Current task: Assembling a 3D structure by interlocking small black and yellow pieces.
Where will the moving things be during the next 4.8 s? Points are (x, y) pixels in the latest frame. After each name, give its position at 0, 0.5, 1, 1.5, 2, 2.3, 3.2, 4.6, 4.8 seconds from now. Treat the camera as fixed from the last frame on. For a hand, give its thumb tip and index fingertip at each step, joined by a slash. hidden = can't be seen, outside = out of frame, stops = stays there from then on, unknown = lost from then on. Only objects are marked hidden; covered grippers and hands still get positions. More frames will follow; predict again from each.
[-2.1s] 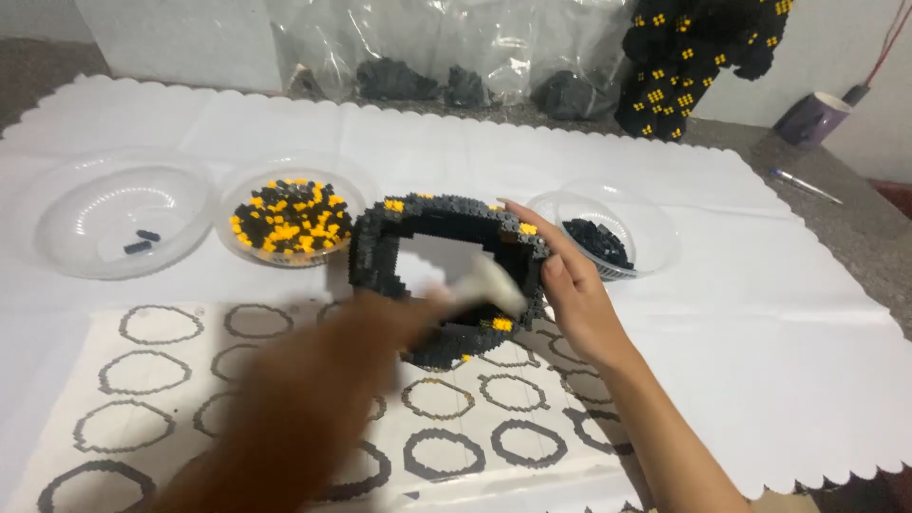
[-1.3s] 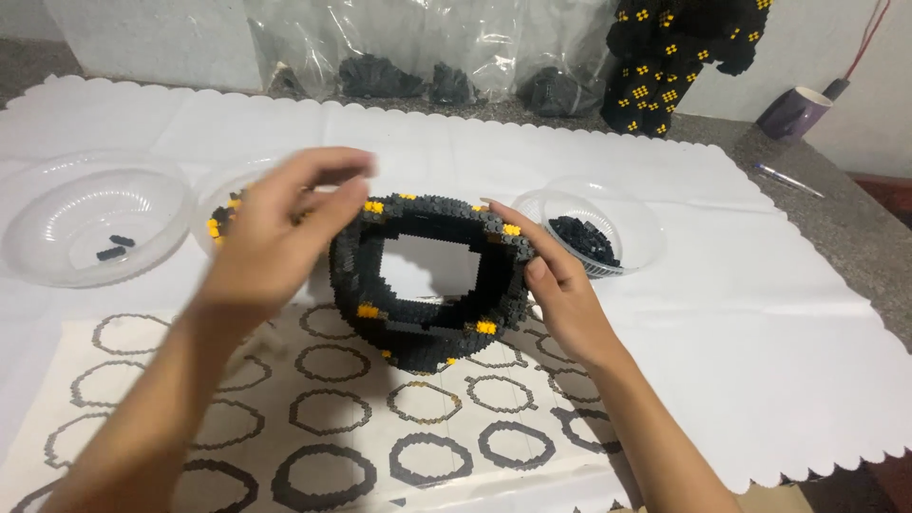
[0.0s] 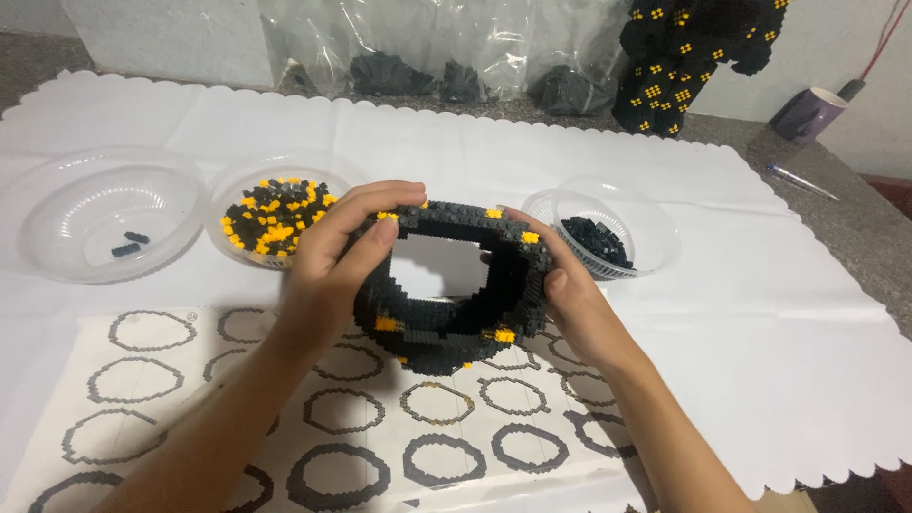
black and yellow brick ring structure: (453, 285) (472, 284) (468, 282) (467, 283) (468, 281) (466, 282) (469, 281) (453, 278) (445, 278)
tiny interlocking brick: hidden hidden hidden hidden hidden (296, 223) (303, 192) hidden hidden
left hand: (388, 227)/(422, 203) (321, 170)/(330, 159) (285, 230)/(304, 200) (296, 235)/(320, 216) (295, 234)/(318, 213) (289, 228)/(309, 217) (290, 205)/(309, 177) (440, 244)/(455, 234) (463, 275)/(482, 269)
right hand: (558, 271)/(507, 217) (563, 250)/(529, 205) (559, 250)/(528, 198) (560, 248)/(528, 201) (563, 247)/(531, 199) (559, 251)/(530, 201) (561, 250)/(530, 202) (545, 273)/(517, 209) (542, 277)/(521, 201)

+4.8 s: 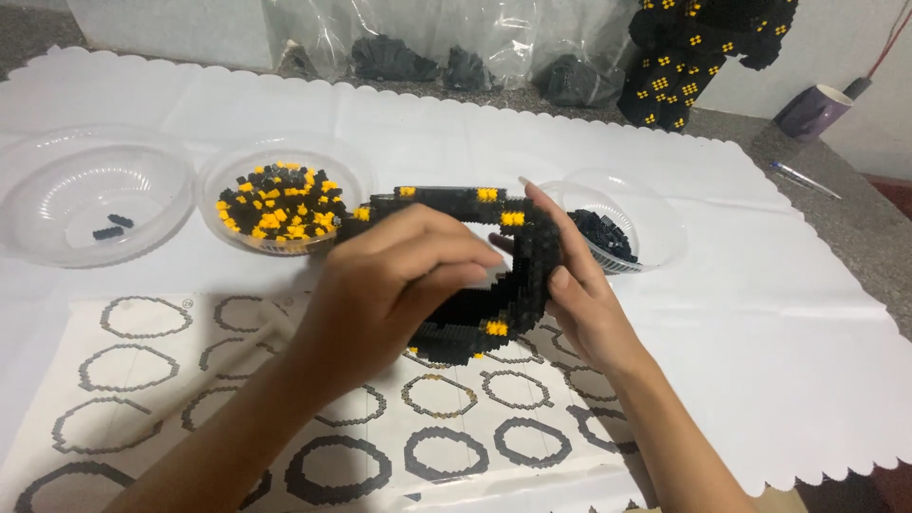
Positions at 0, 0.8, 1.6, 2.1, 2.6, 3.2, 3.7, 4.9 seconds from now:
tiny interlocking brick: hidden (515, 306) (537, 322) (541, 315) hidden hidden hidden hidden
left hand: (478, 268)/(495, 262) (503, 302)/(510, 303) (520, 311)/(535, 319) (534, 315)/(537, 311) (535, 304)/(540, 298) (535, 308)/(543, 300) (529, 316)/(557, 307) (529, 298)/(548, 290)
right hand: (556, 271)/(532, 192) (506, 336)/(529, 192) (524, 323)/(528, 196) (525, 323)/(530, 195) (519, 307)/(529, 195) (516, 311)/(530, 194) (515, 292)/(525, 192) (522, 300)/(526, 191)

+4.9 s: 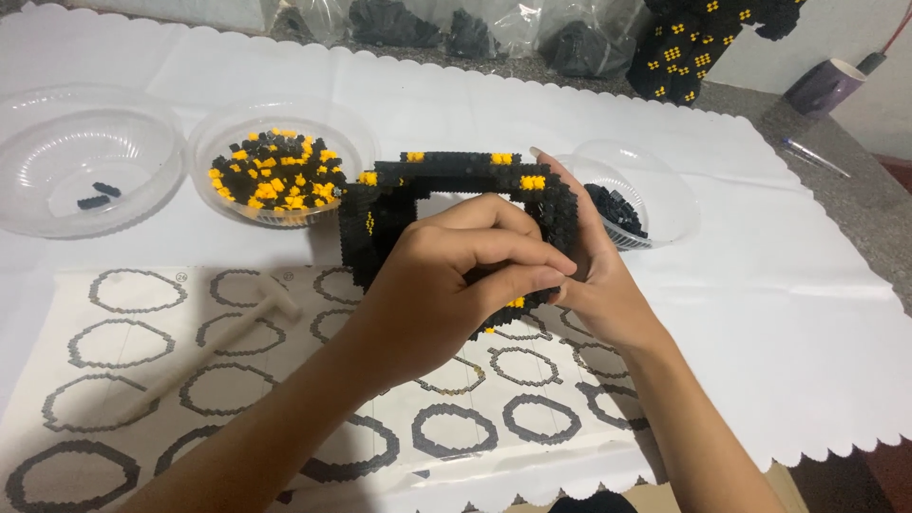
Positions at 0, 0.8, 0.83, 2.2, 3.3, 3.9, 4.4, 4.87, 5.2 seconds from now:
left hand: (551, 271)/(571, 262) (553, 269)/(569, 264) (553, 270)/(569, 265) (541, 257)/(563, 251) (546, 256)/(561, 258) (544, 265)/(565, 274) (531, 252)/(570, 256) (548, 254)/(566, 252) (545, 254)/(571, 257)

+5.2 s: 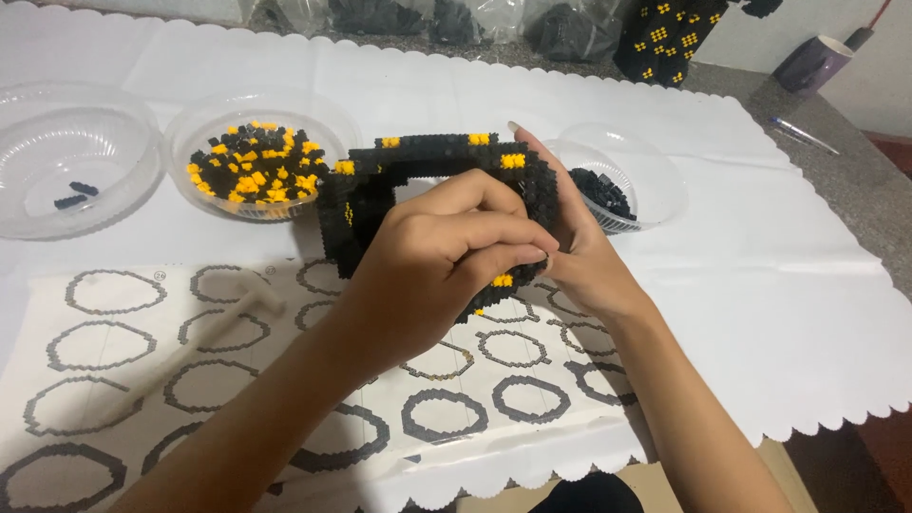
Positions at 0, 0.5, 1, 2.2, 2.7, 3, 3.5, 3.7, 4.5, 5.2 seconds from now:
left hand: (525, 237)/(552, 240) (527, 238)/(550, 239) (528, 236)/(552, 236) (526, 234)/(551, 232) (527, 231)/(551, 236) (526, 234)/(551, 236) (514, 238)/(550, 246) (529, 244)/(550, 232) (523, 245)/(535, 244) (538, 257)/(537, 243)

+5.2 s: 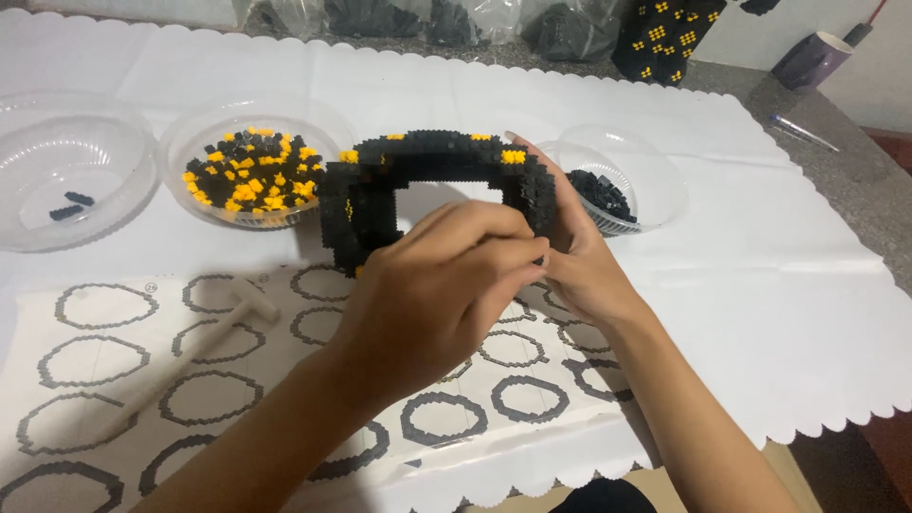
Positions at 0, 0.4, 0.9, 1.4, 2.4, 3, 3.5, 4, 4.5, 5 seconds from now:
black and yellow brick ring structure: (437, 218) (443, 210) (447, 210) (443, 221) (447, 230) (452, 236) (452, 234) (457, 218) (453, 232) (460, 235)
small white mallet: (192, 353) (192, 353) (192, 353) (192, 353) (517, 297) (349, 156) (204, 280) (183, 295) (159, 312) (159, 312)
left hand: (536, 261)/(535, 247) (516, 257)/(566, 240) (525, 282)/(542, 234) (228, 366)/(203, 324) (479, 347)/(490, 312) (298, 175)/(334, 194) (210, 287)/(219, 284) (392, 149)/(404, 116) (393, 196)/(386, 142) (400, 196)/(400, 134)
right hand: (510, 254)/(521, 148) (517, 238)/(527, 151) (562, 245)/(527, 156) (538, 242)/(525, 161) (534, 269)/(530, 148) (541, 259)/(527, 152) (550, 259)/(526, 151) (536, 270)/(532, 159) (559, 258)/(535, 151) (567, 241)/(537, 161)

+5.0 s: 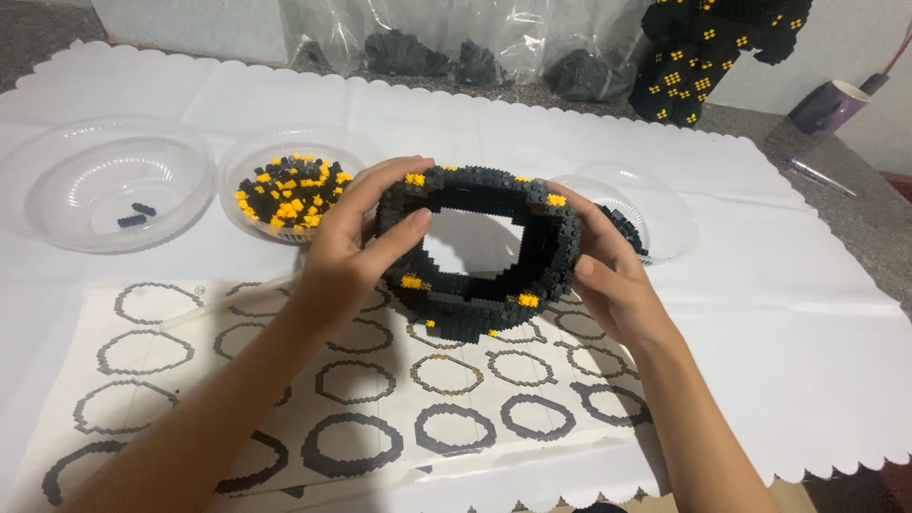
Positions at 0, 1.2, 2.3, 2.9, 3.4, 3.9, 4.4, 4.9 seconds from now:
left hand: (427, 217)/(430, 164) (434, 228)/(432, 167) (437, 230)/(435, 166) (440, 233)/(438, 166) stops
right hand: (573, 264)/(549, 191) (569, 276)/(546, 189) (567, 279)/(544, 187) (583, 255)/(544, 187) (597, 202)/(594, 190) (609, 223)/(605, 242) (595, 239)/(591, 230) (605, 237)/(601, 217)

